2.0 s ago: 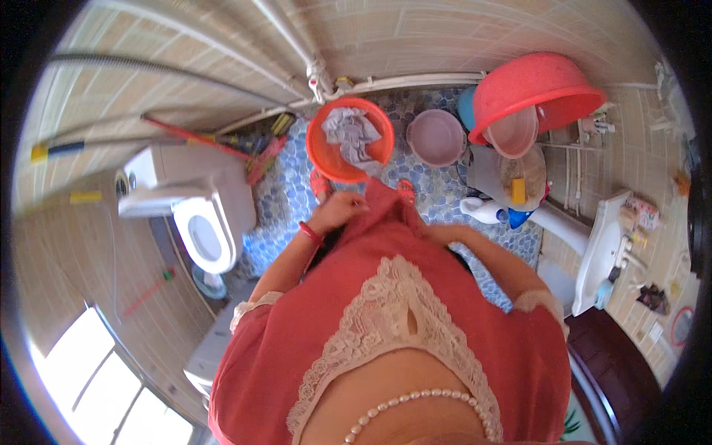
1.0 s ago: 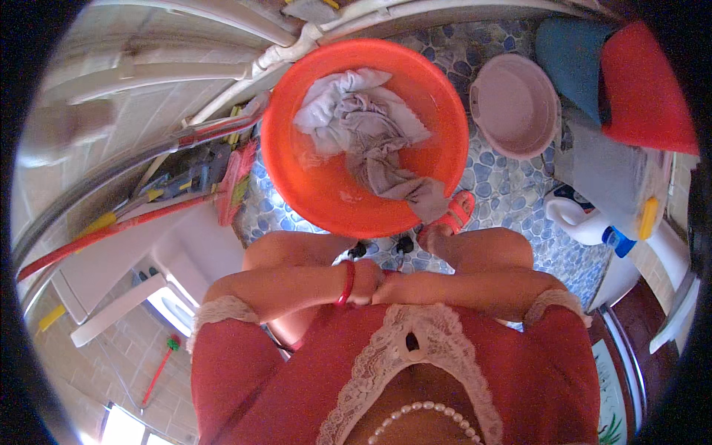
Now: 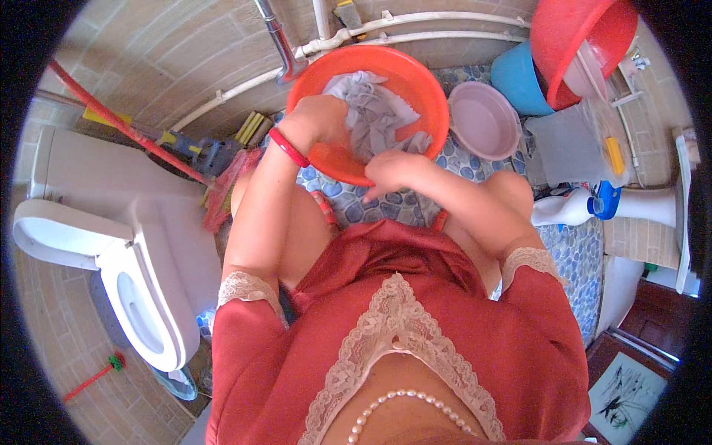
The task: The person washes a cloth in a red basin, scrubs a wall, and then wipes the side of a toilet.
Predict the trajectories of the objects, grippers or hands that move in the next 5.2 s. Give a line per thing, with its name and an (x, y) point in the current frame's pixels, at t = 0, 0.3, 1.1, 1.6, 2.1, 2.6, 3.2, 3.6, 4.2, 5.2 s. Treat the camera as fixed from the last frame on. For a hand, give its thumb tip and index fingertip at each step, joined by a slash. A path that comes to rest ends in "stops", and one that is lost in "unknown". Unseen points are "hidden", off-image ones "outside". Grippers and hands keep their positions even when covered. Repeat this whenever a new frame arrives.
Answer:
light grey cloth: (376, 116) (364, 120) (371, 125) (365, 96) (360, 93) (362, 110) (361, 94) (366, 107) (362, 94) (368, 119)
left hand: (342, 129)/(330, 125) (353, 77)/(352, 73) (348, 99)/(352, 93) (328, 71)/(366, 77) (348, 77)/(362, 75) (334, 103)/(336, 101) (347, 68)/(361, 70) (346, 83)/(365, 81) (330, 85)/(338, 82) (366, 124)/(374, 122)
right hand: (372, 204)/(383, 181) (368, 121)/(369, 109) (380, 127)/(362, 102) (349, 98)/(351, 83) (351, 75)/(360, 75) (378, 123)/(372, 93) (346, 95)/(352, 87) (351, 81)/(359, 90) (387, 96)/(396, 95) (382, 128)/(376, 110)

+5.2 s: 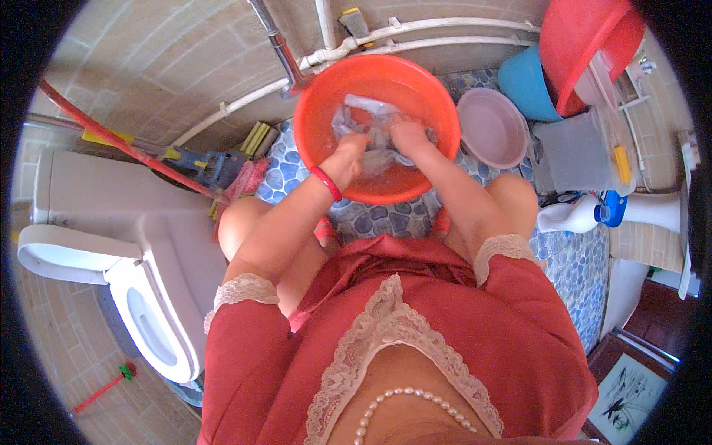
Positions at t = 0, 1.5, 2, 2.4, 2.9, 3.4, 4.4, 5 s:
light grey cloth: (373, 131) (383, 117) (366, 102) (365, 118) (373, 113) (373, 113) (377, 119) (376, 125)
left hand: (371, 137)/(379, 134) (337, 79)/(346, 75) (348, 94)/(371, 94) (343, 97)/(362, 99) (362, 83)/(385, 91) (366, 93)/(379, 92) (356, 102)/(373, 98) (361, 95)/(368, 76)
right hand: (387, 140)/(380, 121) (410, 88)/(408, 99) (365, 94)/(357, 96) (392, 121)/(393, 102) (365, 105)/(359, 94) (386, 85)/(383, 87) (392, 86)/(383, 95) (392, 124)/(392, 92)

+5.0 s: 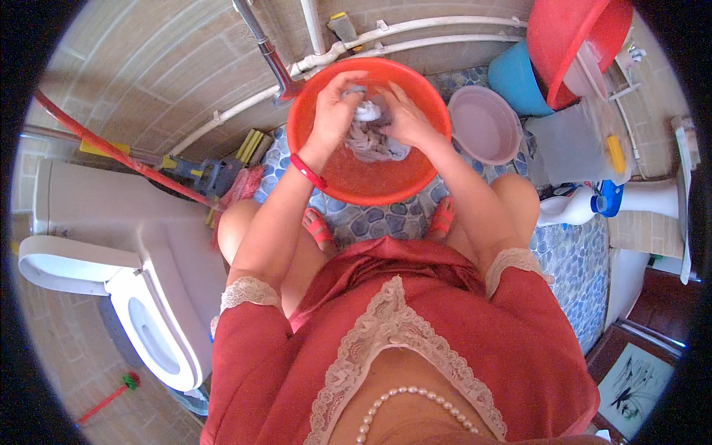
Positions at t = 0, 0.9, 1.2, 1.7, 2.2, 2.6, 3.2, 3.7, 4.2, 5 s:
light grey cloth: (370, 127) (371, 142) (371, 123) (361, 115) (357, 126) (356, 119) (373, 116) (367, 122) (362, 120) (357, 119)
yellow soap bar: (615, 154) (615, 154) (615, 154) (615, 154) (615, 154) (612, 148) (614, 142) (357, 95) (363, 74) (375, 104)
left hand: (355, 97)/(361, 78) (368, 117)/(369, 114) (366, 97)/(386, 109) (361, 92)/(377, 91) (342, 94)/(371, 91) (332, 99)/(364, 97) (347, 85)/(392, 81) (361, 90)/(387, 78) (341, 87)/(376, 81) (316, 73)/(343, 62)
right hand: (387, 126)/(386, 94) (404, 139)/(401, 127) (378, 116)/(379, 104) (360, 93)/(374, 96) (402, 115)/(408, 101) (611, 143)/(625, 139) (607, 136)/(624, 146) (359, 107)/(365, 71) (360, 81)/(368, 59) (358, 112)/(361, 95)

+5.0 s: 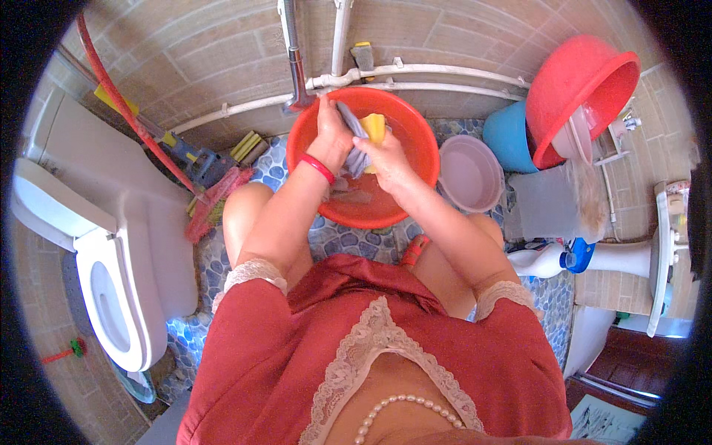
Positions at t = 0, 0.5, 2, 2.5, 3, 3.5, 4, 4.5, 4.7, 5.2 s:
light grey cloth: (353, 145) (382, 115) (366, 124) (373, 144) (369, 164) (357, 153) (361, 137) (370, 136) (366, 130) (371, 135)
yellow soap bar: (374, 133) (416, 122) (410, 118) (396, 104) (394, 116) (382, 142) (566, 164) (587, 203) stops
left hand: (326, 92)/(353, 88) (345, 127)/(375, 134) (333, 93)/(362, 85) (365, 110)/(389, 114) (366, 119)/(388, 119) (345, 94)/(364, 102) (340, 89)/(361, 91) (345, 95)/(365, 92) (335, 92)/(350, 89) (344, 125)/(372, 129)
right hand: (357, 137)/(362, 123) (417, 101)/(402, 96) (413, 102)/(398, 103) (389, 109)/(410, 96) (380, 113)/(388, 113) (364, 122)/(350, 118) (562, 159)/(564, 155) (572, 169)/(582, 163) (455, 129)/(452, 112) (386, 118)/(390, 108)

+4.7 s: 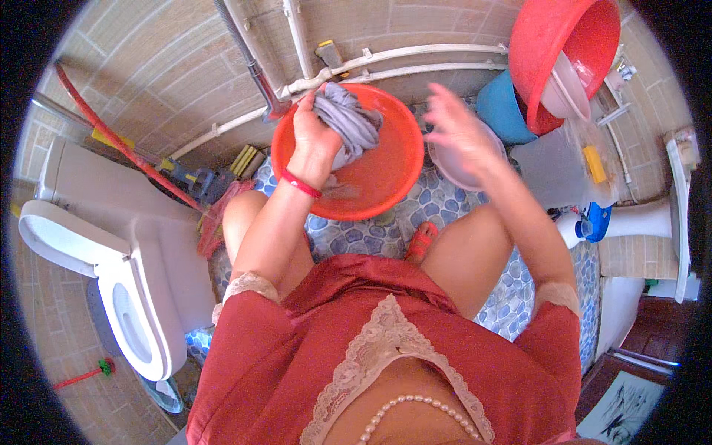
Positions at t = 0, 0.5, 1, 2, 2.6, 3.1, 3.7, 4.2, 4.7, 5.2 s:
light grey cloth: (347, 122) (353, 126) (331, 137) (333, 135) (350, 126) (346, 123) (374, 117) (357, 99) (355, 107) (368, 117)
left hand: (312, 91)/(324, 86) (329, 121)/(360, 121) (334, 113)/(355, 113) (341, 120)/(351, 120) (349, 107)/(360, 114) (349, 101)/(359, 111) (358, 94)/(369, 99) (337, 65)/(356, 60) (336, 88)/(366, 94) (361, 106)/(370, 105)
right hand: (433, 105)/(431, 91) (364, 107)/(367, 97) (323, 152)/(327, 146) (338, 125)/(341, 136) (358, 105)/(354, 113) (350, 113)/(354, 126) (385, 87)/(383, 97) (387, 78)/(357, 92) (341, 110)/(349, 92) (367, 84)/(375, 92)

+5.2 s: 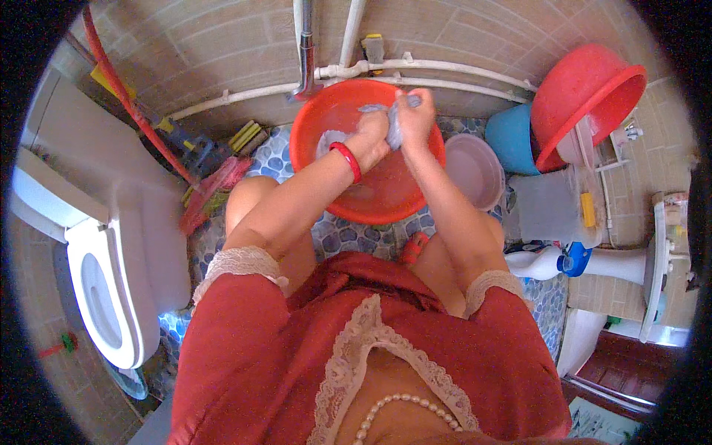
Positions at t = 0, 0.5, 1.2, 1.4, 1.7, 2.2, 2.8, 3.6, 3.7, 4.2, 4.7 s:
light grey cloth: (390, 122) (367, 121) (376, 119) (375, 122) (365, 122) (377, 103) (384, 101) (386, 128) (373, 119) (352, 118) (396, 132)
left hand: (383, 109)/(392, 110) (382, 110)/(384, 121) (362, 107)/(373, 115) (384, 118)/(377, 124) (369, 104)/(374, 113) (342, 68)/(356, 66) (355, 80)/(390, 83) (377, 107)/(387, 113) (375, 121)/(370, 122) (364, 116)/(364, 120) (391, 106)/(405, 114)
right hand: (401, 90)/(407, 100) (370, 120)/(375, 125) (383, 102)/(383, 110) (381, 110)/(384, 119) (369, 112)/(375, 122) (403, 113)/(399, 97) (371, 100)/(381, 83) (409, 95)/(405, 107) (378, 116)/(385, 120) (357, 114)/(358, 124) (416, 95)/(411, 104)

